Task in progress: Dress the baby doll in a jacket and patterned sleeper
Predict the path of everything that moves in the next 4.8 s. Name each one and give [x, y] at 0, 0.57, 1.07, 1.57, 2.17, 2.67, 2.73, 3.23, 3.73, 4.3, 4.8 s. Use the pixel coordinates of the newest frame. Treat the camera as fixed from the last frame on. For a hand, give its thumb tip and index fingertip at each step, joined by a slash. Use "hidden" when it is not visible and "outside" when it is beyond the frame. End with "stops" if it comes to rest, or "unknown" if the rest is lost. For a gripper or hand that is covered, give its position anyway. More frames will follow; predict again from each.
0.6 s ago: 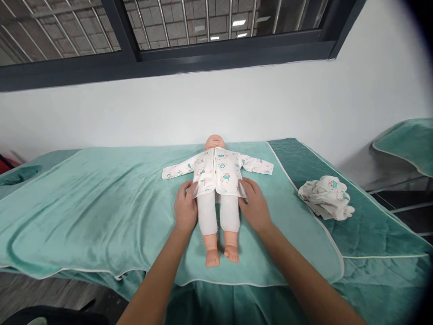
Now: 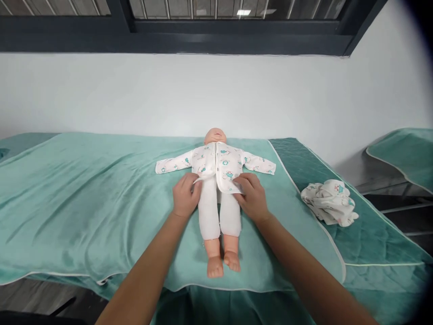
baby doll: [219, 196] [219, 196] [219, 196] [219, 196] [218, 185] [216, 170] stops
white patterned baby jacket: [217, 166] [246, 168] [250, 172] [250, 172] [250, 172] [250, 172] [250, 172] [237, 148] stops
white patterned baby pants: [329, 202] [329, 202] [329, 202] [341, 204] [334, 203] stops
left hand: [199, 180]/[198, 182] [173, 170]/[173, 174] [174, 194]/[170, 183] [187, 210]/[185, 201] [203, 173]/[199, 163] unknown
right hand: [236, 187]/[233, 182] [265, 171]/[262, 177] [289, 213]/[289, 209] [310, 207]/[312, 194] [236, 167]/[237, 164] [234, 152]/[234, 154] [236, 152]/[236, 154] [262, 157]/[261, 156] [271, 155]/[275, 158] [267, 156]/[269, 151] [272, 156]/[272, 147]

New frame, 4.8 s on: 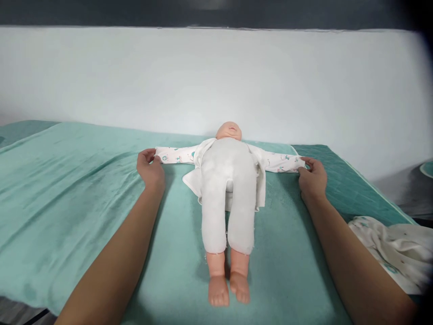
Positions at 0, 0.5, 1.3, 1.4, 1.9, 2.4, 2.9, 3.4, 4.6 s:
white patterned baby jacket: [261, 162] [261, 162] [268, 168] [268, 168] [268, 172] [273, 175] [288, 181] stops
white patterned baby pants: [394, 249] [394, 249] [394, 249] [394, 249] [394, 249] [394, 249] [377, 241] [431, 308] hidden
left hand: [159, 159]/[155, 151] [165, 160]/[166, 150] [199, 188]/[194, 177] [198, 186]/[187, 177] [188, 186]/[188, 182] [200, 197]/[198, 204] [208, 224]/[199, 242] unknown
right hand: [300, 169]/[301, 158] [299, 171]/[300, 163] [270, 204]/[273, 187] [267, 205]/[272, 189] [270, 204]/[263, 195] [270, 220]/[264, 209] [414, 271]/[397, 241] unknown

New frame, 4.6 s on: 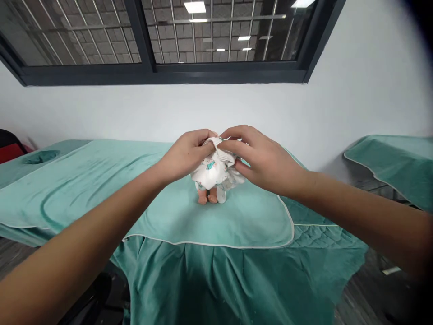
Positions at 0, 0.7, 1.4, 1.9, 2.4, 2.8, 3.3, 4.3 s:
white patterned baby pants: [216, 168] [217, 176] [218, 168] [218, 150] [228, 166] [213, 172] [201, 166] [208, 200]
left hand: [217, 147]/[221, 151] [234, 149]/[224, 142] [220, 141]/[225, 133] [219, 98]/[209, 108] [234, 132]/[232, 141] [231, 149]/[228, 158] [203, 143]/[213, 149] [219, 189]/[216, 192]
right hand: [232, 159]/[215, 152] [232, 144]/[237, 146] [245, 147]/[238, 137] [240, 141]/[241, 141] [240, 132]/[239, 142] [228, 130]/[220, 136] [207, 150]/[201, 153] [214, 191]/[210, 195]

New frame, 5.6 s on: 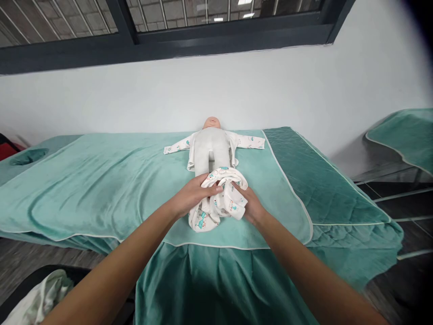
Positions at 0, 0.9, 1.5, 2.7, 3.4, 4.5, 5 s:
white patterned baby pants: [218, 199] [213, 194] [212, 179] [201, 175] [203, 175] [202, 171] [203, 169]
left hand: [224, 189]/[225, 180] [212, 187]/[216, 176] [207, 158]/[212, 155] [198, 162]/[199, 154] [202, 162]/[208, 159] [202, 164]/[202, 166] [196, 151]/[201, 159]
right hand: [231, 182]/[225, 178] [232, 179]/[227, 172] [228, 162]/[230, 162] [213, 159]/[213, 152] [212, 148]/[214, 151] [203, 151]/[206, 153] [203, 158]/[204, 158]

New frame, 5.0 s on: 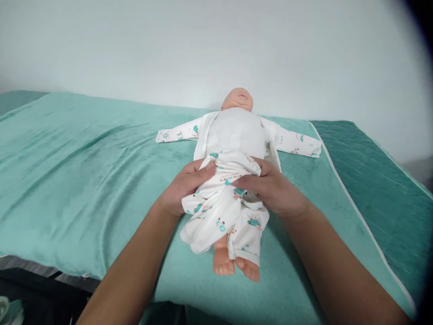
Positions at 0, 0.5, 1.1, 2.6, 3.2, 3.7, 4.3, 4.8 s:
white patterned baby pants: [227, 206] [230, 210] [231, 248] [222, 231] [227, 208] [226, 210] [227, 217] [227, 217]
left hand: [216, 164]/[222, 176] [222, 196]/[225, 193] [241, 321]/[251, 297] [208, 242]/[198, 219] [200, 191]/[199, 181] [184, 182]/[189, 173] [204, 134]/[203, 134] [180, 137]/[176, 133]
right hand: [229, 181]/[228, 177] [220, 190]/[222, 187] [226, 218]/[222, 212] [232, 227]/[221, 217] [236, 190]/[230, 188] [239, 191]/[231, 181] [282, 141]/[280, 142] [265, 150]/[266, 152]

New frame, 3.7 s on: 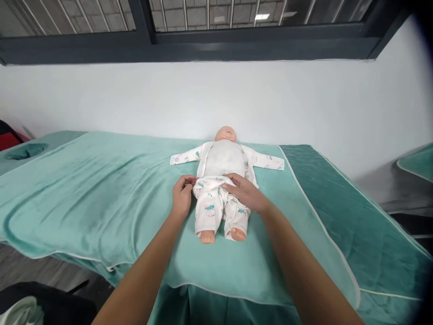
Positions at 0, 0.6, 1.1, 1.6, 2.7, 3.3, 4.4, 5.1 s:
baby doll: [224, 167] [224, 167] [224, 167] [224, 167] [224, 167] [224, 167] [223, 156] [223, 154]
white patterned baby jacket: [252, 161] [248, 161] [244, 158] [238, 151] stops
left hand: [192, 186]/[195, 180] [204, 157]/[203, 156] [188, 159]/[185, 157] [206, 162]/[205, 163] [209, 162]/[207, 168] [207, 162]/[204, 166] [207, 162]/[209, 162] [206, 168]/[209, 157]
right hand: [225, 185]/[221, 182] [254, 159]/[255, 160] [245, 166]/[248, 167] [255, 159]/[256, 160] [232, 172]/[239, 181] [240, 164]/[246, 172] [241, 173]/[243, 168] [238, 168]/[240, 165]

